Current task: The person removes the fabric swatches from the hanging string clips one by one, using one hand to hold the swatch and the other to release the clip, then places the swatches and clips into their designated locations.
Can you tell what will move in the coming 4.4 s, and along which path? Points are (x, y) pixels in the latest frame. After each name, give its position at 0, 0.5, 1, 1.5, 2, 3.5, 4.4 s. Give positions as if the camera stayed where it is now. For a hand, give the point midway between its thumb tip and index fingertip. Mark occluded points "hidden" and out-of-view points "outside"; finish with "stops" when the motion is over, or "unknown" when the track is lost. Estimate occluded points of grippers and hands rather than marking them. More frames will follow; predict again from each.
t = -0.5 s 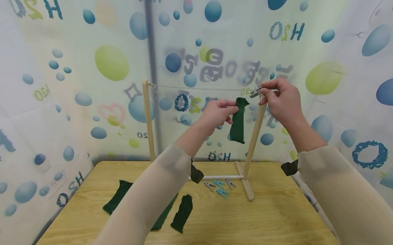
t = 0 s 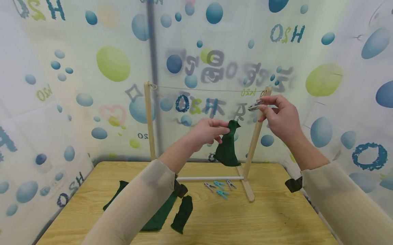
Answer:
dark green fabric swatch: (228, 146) (218, 166) (214, 183) (211, 201) (213, 217) (214, 220) (214, 221)
gray clothespin: (255, 105) (251, 131) (248, 155) (242, 179) (241, 197) (237, 199) (237, 197)
left hand: (227, 128) (217, 149) (214, 166) (213, 183) (214, 199) (212, 220) (210, 222)
right hand: (257, 102) (252, 129) (249, 154) (243, 180) (241, 197) (238, 204) (237, 203)

